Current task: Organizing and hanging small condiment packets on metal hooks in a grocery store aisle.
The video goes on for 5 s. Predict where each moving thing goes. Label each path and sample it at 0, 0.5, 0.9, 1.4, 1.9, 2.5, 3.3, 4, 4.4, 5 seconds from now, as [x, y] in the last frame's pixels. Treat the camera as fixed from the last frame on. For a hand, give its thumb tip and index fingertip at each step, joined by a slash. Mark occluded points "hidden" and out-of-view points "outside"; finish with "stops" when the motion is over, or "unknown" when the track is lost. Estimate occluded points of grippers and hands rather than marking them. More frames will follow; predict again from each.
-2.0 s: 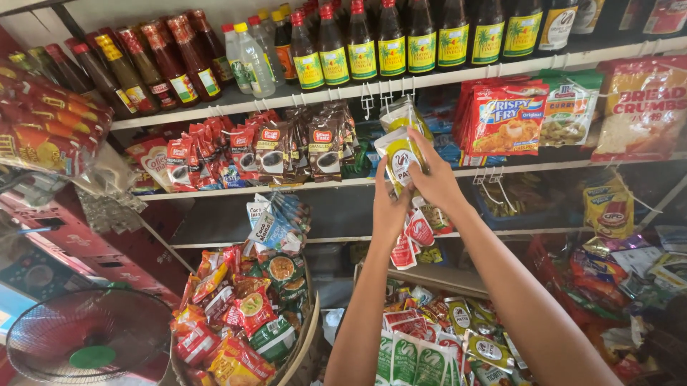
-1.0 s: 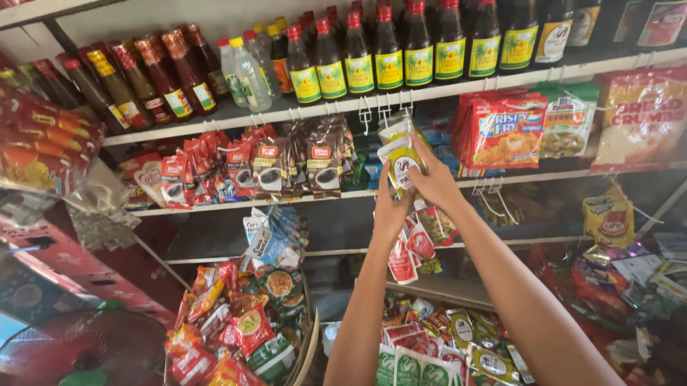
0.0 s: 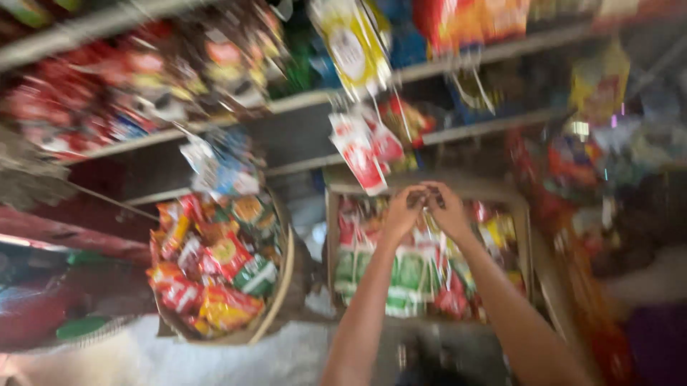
yellow Patis sachet: [431, 206] [431, 206] [431, 206] [431, 206] [431, 206] [431, 197] [465, 239] [480, 247] [473, 243] [429, 198]
yellow Patis sachet: hidden [455, 187] [455, 187] [455, 187] [456, 176] [467, 189] [489, 210] stops
left hand: [424, 197]/[423, 187] [447, 266]/[449, 261] [443, 253]/[439, 238] [445, 226]/[444, 208] [445, 231]/[438, 209] [440, 213]/[432, 199] [459, 254]/[460, 250] [476, 276]/[468, 259] [478, 272]/[473, 242] [433, 231]/[421, 195]
right hand: [429, 193]/[425, 182] [460, 277]/[456, 271] [467, 249]/[464, 232] [449, 207]/[439, 196] [463, 200]/[453, 194] [476, 229]/[467, 222] [493, 237]/[479, 239] [484, 242]/[477, 236] [493, 236]/[481, 227] [435, 221]/[453, 180]

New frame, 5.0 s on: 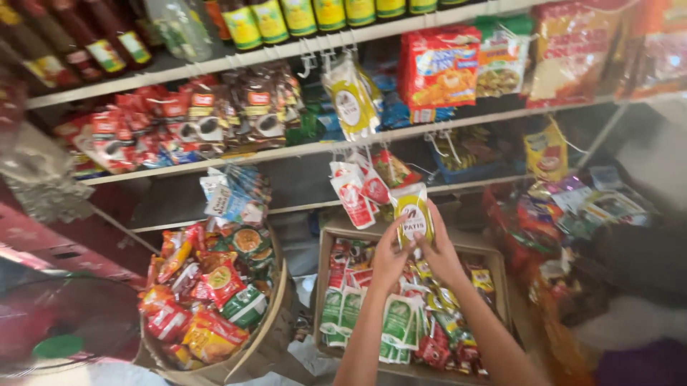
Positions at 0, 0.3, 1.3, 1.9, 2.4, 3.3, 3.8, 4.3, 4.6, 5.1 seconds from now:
yellow Patis sachet: [412, 218] [366, 164] [336, 126] [338, 127] [341, 107] hidden hidden hidden hidden hidden
yellow Patis sachet: [463, 241] [463, 241] [463, 241] [463, 241] [463, 241] [463, 241] [463, 241] [461, 253] [471, 263] [462, 272]
left hand: [415, 243]/[406, 214] [377, 190]/[360, 159] [354, 155]/[335, 123] [355, 154]/[336, 123] [355, 135]/[340, 106] [439, 308]/[440, 299] [446, 330]/[448, 328] [454, 329]/[454, 326] [449, 322]/[449, 320] [452, 320]/[449, 318]
right hand: [416, 233]/[429, 202] [378, 179]/[380, 146] [349, 137]/[348, 106] [350, 137]/[350, 86] [349, 121]/[353, 75] [444, 304]/[439, 295] [459, 331]/[456, 323] [456, 321]/[457, 303] [466, 320]/[466, 312] [453, 330]/[461, 312]

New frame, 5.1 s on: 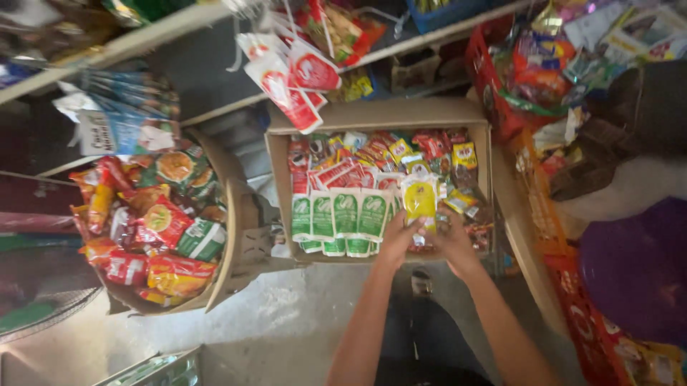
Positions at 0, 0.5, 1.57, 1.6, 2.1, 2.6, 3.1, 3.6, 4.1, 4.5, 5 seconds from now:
yellow Patis sachet: [420, 202] [395, 225] [349, 192] [336, 187] [122, 47] [125, 28] [122, 37] [104, 24] [105, 27] [106, 33] [90, 27]
left hand: [423, 218]/[421, 214] [394, 217]/[394, 202] [360, 204]/[336, 173] [352, 199]/[322, 167] [183, 73]/[82, 13] [177, 47]/outside [176, 53]/outside [165, 39]/outside [172, 42]/outside [178, 46]/outside [182, 25]/outside
right hand: [424, 231]/[435, 207] [403, 252]/[415, 220] [360, 228]/[366, 165] [352, 225]/[358, 152] [189, 104]/outside [190, 74]/outside [191, 78]/outside [180, 69]/outside [185, 71]/outside [189, 74]/outside [183, 61]/outside

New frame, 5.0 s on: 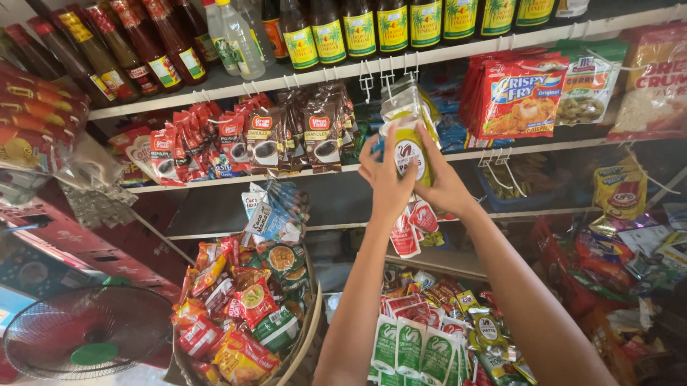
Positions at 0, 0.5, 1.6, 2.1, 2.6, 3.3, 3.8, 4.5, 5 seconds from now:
yellow Patis sachet: [408, 155] [412, 140] [412, 155] stops
yellow Patis sachet: [487, 328] [487, 328] [487, 328] [487, 328] [487, 328] [490, 346] [480, 309] [424, 249] [398, 157]
left hand: [415, 164]/[392, 127] [422, 147]/[418, 116] [482, 338]/[483, 320] outside/[484, 384] outside [509, 355]/[504, 343] [503, 333]/[489, 304] [438, 275]/[424, 253] [410, 199]/[374, 160]
right hand: [409, 179]/[419, 122] [414, 172]/[423, 110] [486, 343]/[481, 327] outside [498, 366]/[492, 349] outside/[517, 371] outside/[498, 379] [439, 221]/[429, 221] [397, 116]/[401, 106]

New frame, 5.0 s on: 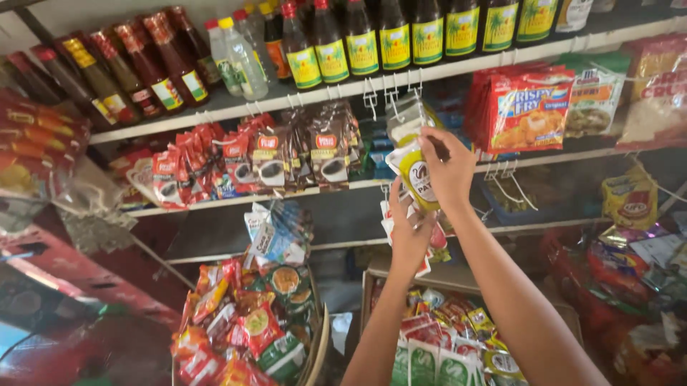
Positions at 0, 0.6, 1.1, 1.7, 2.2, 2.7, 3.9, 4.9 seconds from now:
yellow Patis sachet: [419, 177] [417, 172] [420, 165] [414, 151] stops
yellow Patis sachet: [502, 362] [502, 362] [502, 362] [502, 362] [502, 362] [502, 362] [523, 382] [460, 276]
left hand: [434, 216]/[399, 181] [427, 212]/[397, 174] [429, 201]/[398, 161] [466, 254]/[443, 231] outside/[501, 372] outside [517, 372]/[512, 365] [484, 297]/[459, 261]
right hand: [421, 141]/[423, 131] [423, 140]/[426, 129] [420, 131]/[419, 120] [476, 238]/[483, 216] [512, 380]/[507, 364] outside [555, 360]/[545, 353] [474, 260]/[472, 255]

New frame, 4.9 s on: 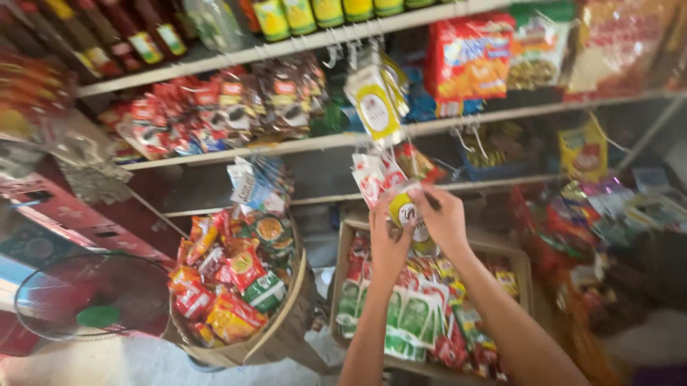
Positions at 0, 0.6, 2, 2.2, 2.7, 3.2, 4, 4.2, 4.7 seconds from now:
yellow Patis sachet: [410, 214] [376, 124] [376, 105] [376, 96] [372, 86] [373, 81] [390, 133] [399, 156] [416, 208]
white wire hook with yellow sachets: [367, 66] [367, 66] [360, 62] [364, 61] [365, 56] [367, 52] [381, 96] [390, 119] [409, 171]
left hand: [412, 222]/[392, 192] [369, 143]/[343, 107] [377, 110]/[356, 98] [377, 98]/[358, 87] [375, 98]/[363, 89] [375, 90]/[362, 82] [389, 135]/[375, 120] [402, 158]/[383, 141] [424, 216]/[399, 196]
right hand: [413, 196]/[413, 192] [366, 98]/[370, 82] [366, 82]/[360, 66] [368, 73]/[361, 58] [360, 65]/[359, 56] [365, 54]/[362, 46] [387, 107]/[384, 86] [402, 132]/[396, 121] [425, 193]/[418, 182]

